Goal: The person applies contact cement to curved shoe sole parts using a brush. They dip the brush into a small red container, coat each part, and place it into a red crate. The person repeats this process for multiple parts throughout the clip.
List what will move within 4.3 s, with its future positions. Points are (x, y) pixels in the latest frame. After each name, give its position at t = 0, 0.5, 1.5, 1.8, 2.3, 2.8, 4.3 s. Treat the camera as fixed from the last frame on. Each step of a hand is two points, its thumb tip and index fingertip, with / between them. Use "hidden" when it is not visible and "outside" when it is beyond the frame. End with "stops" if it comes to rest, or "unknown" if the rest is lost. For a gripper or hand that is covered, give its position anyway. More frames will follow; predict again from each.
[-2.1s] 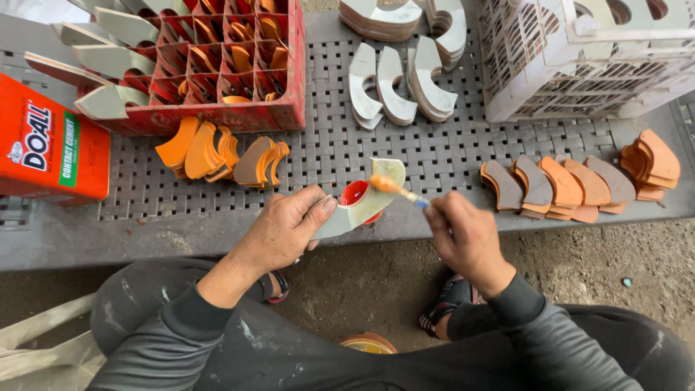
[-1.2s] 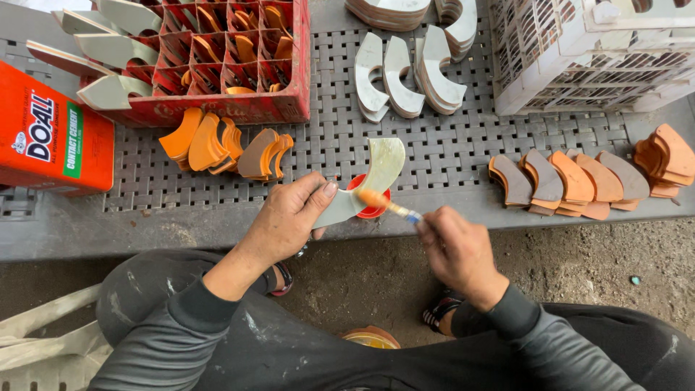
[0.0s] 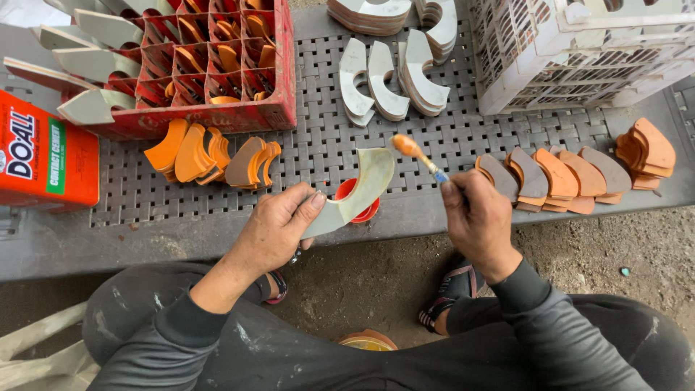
glue-coated toothbrush: (431, 166) (402, 208) (414, 178) (376, 223) (443, 142) (441, 154) (399, 182)
curved gray sole part: (359, 199) (357, 196) (351, 198) (349, 192) (332, 184) (311, 166) (296, 165)
left hand: (322, 198)/(320, 216) (318, 195)/(317, 214) (313, 187)/(328, 215) (313, 186)/(326, 210) (304, 178)/(317, 217) (319, 198)/(342, 207) (313, 190)/(315, 190)
right hand: (443, 183)/(451, 185) (421, 217)/(429, 218) (431, 200)/(423, 210) (396, 237)/(397, 237) (456, 168)/(447, 181) (445, 182)/(440, 189) (414, 199)/(422, 199)

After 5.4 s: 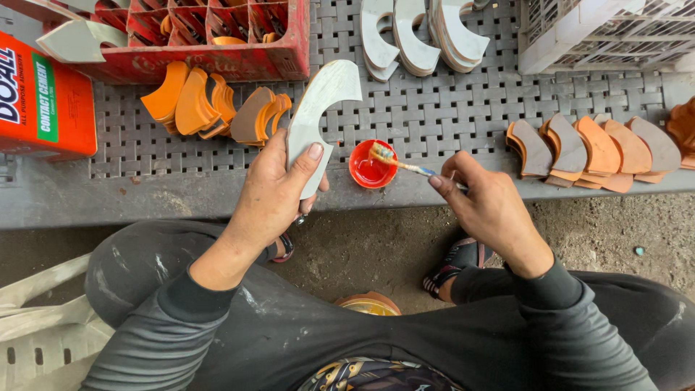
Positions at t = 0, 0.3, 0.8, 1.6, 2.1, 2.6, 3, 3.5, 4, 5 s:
glue-coated toothbrush: (416, 169) (422, 164) (417, 166) (424, 160) (425, 160) (431, 147) (441, 135) (442, 124) (388, 160) (409, 141)
curved gray sole part: (305, 125) (305, 124) (305, 121) (304, 121) (306, 123) (307, 124) (306, 124) (312, 128) (336, 136) (347, 133)
left hand: (315, 146)/(322, 151) (316, 146)/(320, 152) (316, 146)/(320, 152) (315, 146)/(320, 152) (318, 146)/(320, 154) (318, 148)/(323, 152) (320, 148)/(320, 150) (324, 157)/(328, 148) (341, 169)/(338, 160) (354, 175)/(351, 156)
right hand: (432, 182)/(448, 176) (441, 172)/(440, 179) (441, 174)/(439, 174) (441, 180)/(452, 172) (437, 182)/(446, 164) (442, 177)/(455, 160) (482, 149)/(471, 156) (467, 151)/(453, 147) (403, 182)/(409, 174) (417, 172)/(424, 169)

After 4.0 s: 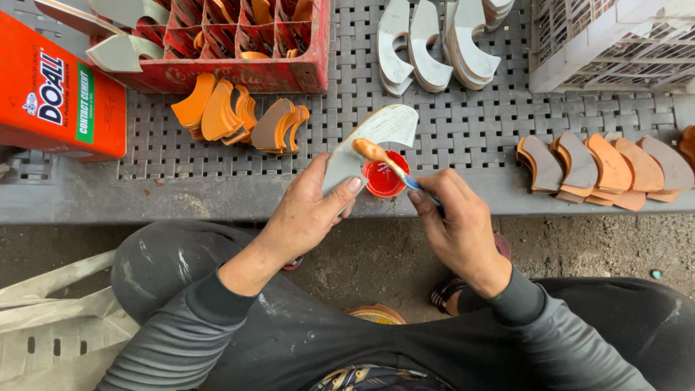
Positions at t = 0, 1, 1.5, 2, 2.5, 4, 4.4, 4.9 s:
glue-coated toothbrush: (401, 174) (421, 157) (408, 165) (463, 132) (405, 161) (433, 141) (455, 137) (463, 128)
curved gray sole part: (353, 150) (363, 148) (358, 139) (358, 131) stops
left hand: (357, 181)/(353, 172) (369, 187)/(366, 169) (364, 181)/(362, 169) (363, 175)/(359, 168) (366, 175)/(363, 165) stops
right hand: (415, 195)/(421, 188) (429, 186)/(436, 183) (426, 182)/(436, 181) (458, 159)/(469, 162) (423, 187)/(431, 179) (436, 162)/(448, 160) (457, 156)/(468, 157) (460, 150)/(474, 153)

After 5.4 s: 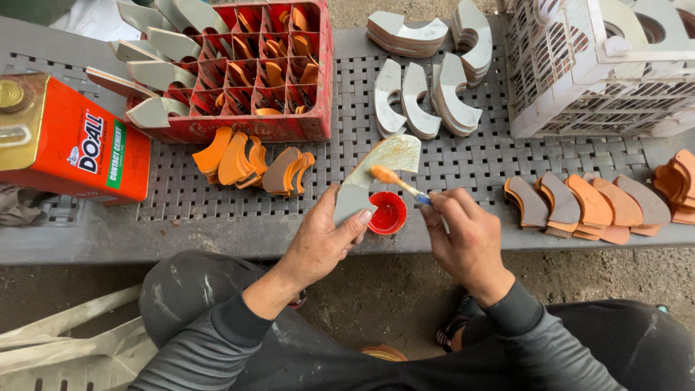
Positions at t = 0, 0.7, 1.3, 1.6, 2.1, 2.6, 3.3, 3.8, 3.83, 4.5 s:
glue-coated toothbrush: (413, 191) (430, 172) (409, 200) (403, 201) (404, 205) (449, 176) (451, 175) (574, 128) (588, 125) (581, 141)
curved gray sole part: (359, 177) (360, 171) (358, 177) (362, 177) (364, 172) (360, 176) (368, 180) (205, 81) (184, 59) (197, 14)
left hand: (366, 213)/(365, 201) (365, 210)/(364, 202) (365, 215)/(362, 203) (367, 215)/(366, 200) (368, 214)/(367, 199) (365, 216)/(366, 201) (369, 221)/(372, 202) (206, 113)/(199, 114) (188, 98)/(181, 98) (190, 30)/(184, 22)
right hand: (421, 209)/(427, 201) (434, 197)/(443, 193) (419, 216)/(426, 209) (414, 218)/(420, 210) (417, 217)/(424, 211) (450, 194)/(462, 194) (461, 192)/(472, 194) (563, 161)/(565, 171) (572, 162)/(573, 169) (578, 177)/(586, 182)

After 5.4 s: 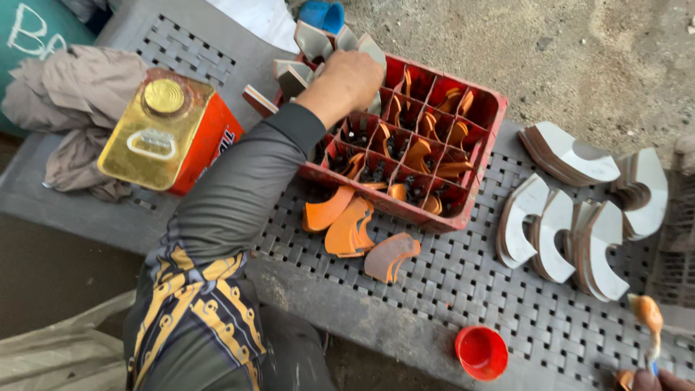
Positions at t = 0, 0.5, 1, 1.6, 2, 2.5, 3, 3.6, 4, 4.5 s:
glue-coated toothbrush: (653, 350) (644, 349) (634, 348) (638, 356) (644, 359) (648, 368) (670, 386) outside outside (648, 376)
left hand: (359, 91)/(364, 87) (373, 97)/(377, 95) (366, 95)/(370, 93) (367, 91)/(371, 86) (365, 91)/(369, 77) (365, 88)/(368, 74) (377, 88)/(367, 65) (345, 165)/(339, 160) (347, 157)/(340, 156) (346, 158)/(337, 156)

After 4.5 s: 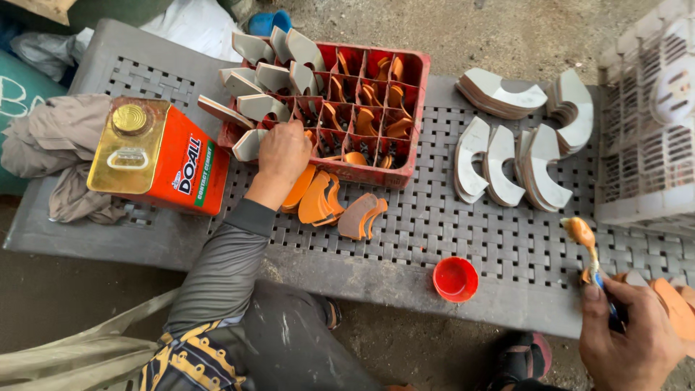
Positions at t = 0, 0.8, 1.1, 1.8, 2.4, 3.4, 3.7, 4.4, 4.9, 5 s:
glue-coated toothbrush: (594, 266) (601, 251) (578, 264) (580, 260) (670, 227) (693, 284) (535, 282) (481, 295) (473, 304) (472, 307)
curved gray sole part: (465, 157) (465, 157) (465, 157) (465, 157) (465, 157) (449, 149) (348, 221) (374, 273) (394, 277) (395, 276)
left hand: (305, 137)/(298, 138) (311, 129)/(299, 130) (305, 137)/(298, 137) (303, 132)/(296, 133) (414, 168)/(403, 166) (448, 161)/(429, 139) (360, 198)/(369, 193) (364, 254)/(373, 241) (380, 262)/(384, 247) (381, 263)/(385, 249)
right hand: (594, 294)/(607, 296) (568, 286)/(574, 290) (573, 285)/(581, 286) (582, 286)/(598, 289) (689, 262)/(667, 264) outside (556, 314)/(561, 300) (499, 311)/(514, 311) (486, 316)/(497, 319) (484, 315)/(499, 319)

